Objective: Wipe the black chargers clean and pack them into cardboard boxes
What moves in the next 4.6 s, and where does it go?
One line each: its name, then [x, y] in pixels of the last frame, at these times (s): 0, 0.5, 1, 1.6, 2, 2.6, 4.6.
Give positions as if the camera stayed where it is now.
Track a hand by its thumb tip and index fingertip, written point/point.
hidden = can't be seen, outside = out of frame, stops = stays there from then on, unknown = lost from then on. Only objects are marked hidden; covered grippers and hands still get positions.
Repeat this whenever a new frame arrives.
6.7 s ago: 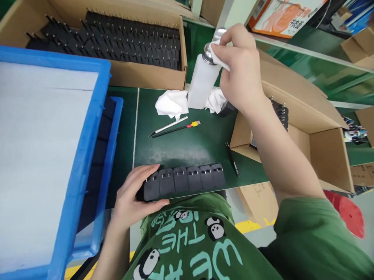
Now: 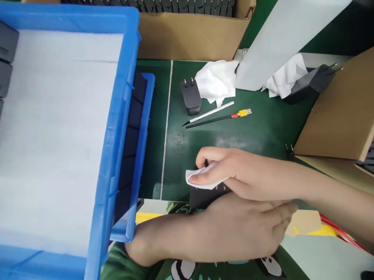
white folded wipe: [203, 177] [252, 175] [313, 202] [256, 202] [306, 212] [255, 203] [340, 250]
bunch of three black chargers: [207, 195] [207, 195] [207, 195] [212, 189] stops
left hand: [272, 225]/[292, 213] [275, 226]/[292, 210] [219, 226]/[216, 176] [211, 199]/[214, 173] [212, 198]/[214, 173] [213, 198]/[214, 173] [219, 208]/[219, 169]
right hand: [212, 174]/[205, 189] [254, 178]/[247, 189] [306, 224]/[310, 199] [265, 224]/[249, 198] [291, 229]/[301, 202] [250, 225]/[243, 194] [338, 238]/[339, 251]

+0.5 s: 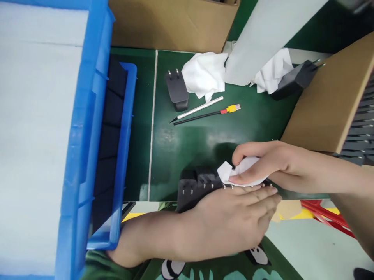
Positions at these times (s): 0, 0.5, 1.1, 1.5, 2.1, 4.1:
white folded wipe: [240, 172] [296, 194] [244, 198] [290, 204] [243, 199] [319, 237]
left hand: [262, 219]/[277, 203] [208, 225]/[203, 175] [201, 198]/[203, 171] [201, 197]/[202, 171] [203, 196]/[202, 171] [209, 206]/[207, 167]
right hand: [241, 175]/[235, 186] [290, 214]/[293, 192] [252, 219]/[237, 195] [276, 221]/[286, 195] [239, 220]/[232, 191] [317, 225]/[317, 236]

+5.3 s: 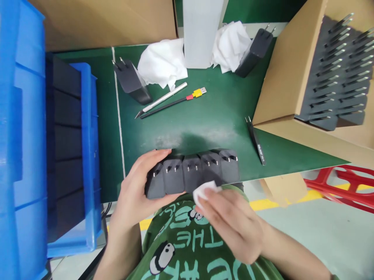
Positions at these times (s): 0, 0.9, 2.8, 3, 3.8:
white folded wipe: [205, 193] [222, 124] stops
black tweezers: [255, 141] [259, 142] [301, 187] [283, 196] [283, 196]
bunch of three black chargers: [174, 177] [179, 169] [175, 169] stops
left hand: [179, 185]/[168, 153] [207, 188]/[223, 185] [210, 180]/[214, 159] stops
right hand: [213, 209]/[204, 202] [254, 151]/[260, 131] [291, 191]/[273, 186] [262, 194]/[241, 183] [253, 187]/[260, 195]

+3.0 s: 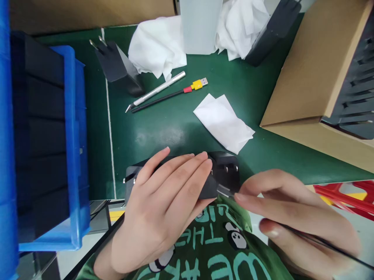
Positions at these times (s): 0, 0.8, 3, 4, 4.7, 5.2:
black tweezers: [295, 232] [295, 230] [291, 241] [254, 233] [254, 233] [260, 228]
left hand: [206, 190]/[210, 165] [205, 188]/[209, 166] [179, 200]/[183, 200] [182, 195]/[180, 198] [182, 194]/[179, 197] [184, 202]/[190, 197]
right hand: [265, 220]/[239, 201] [255, 207]/[263, 222] [245, 223]/[246, 222] [224, 217]/[224, 219] [227, 213]/[224, 218] [229, 212]/[229, 217]

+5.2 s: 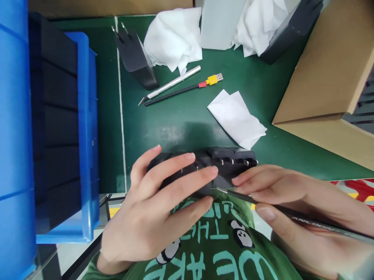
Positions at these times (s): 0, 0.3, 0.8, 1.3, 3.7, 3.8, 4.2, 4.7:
black tweezers: [295, 215] [298, 218] [296, 227] [293, 225] [340, 189] [319, 187] [279, 150] hidden
bunch of three black chargers: [182, 171] [183, 172] [183, 170] [183, 170] [180, 175] [180, 175] [193, 171] [130, 199]
pair of black chargers: [234, 166] [234, 167] [234, 167] [234, 167] [235, 172] [235, 172] [235, 172] [293, 196]
left hand: [202, 195]/[210, 189] [197, 191]/[205, 188] [196, 189]/[197, 205] [196, 188]/[195, 207] [183, 235]/[183, 230] [172, 240]/[172, 240] [202, 193]/[197, 152] unknown
right hand: [250, 204]/[256, 207] [247, 202]/[253, 206] [243, 203]/[247, 212] [245, 202]/[246, 212] [300, 175]/[310, 170] [284, 168]/[288, 163] [258, 179]/[267, 146] unknown

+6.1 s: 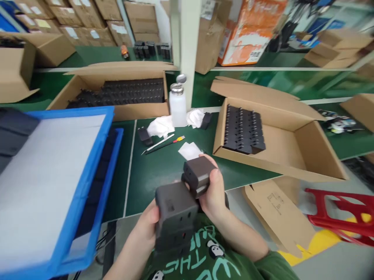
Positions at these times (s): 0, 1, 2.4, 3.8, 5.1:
bunch of three black chargers: [175, 216] [213, 159] [276, 119] hidden [227, 157]
pair of black chargers: [199, 176] [267, 128] [276, 141] hidden [234, 178]
left hand: [157, 216]/[184, 199] [209, 138]/[202, 141] [280, 123]/[276, 117] outside unknown
right hand: [211, 166]/[199, 158] [267, 127]/[266, 119] [278, 154]/[273, 127] [10, 218]/outside [157, 221]/[148, 186]

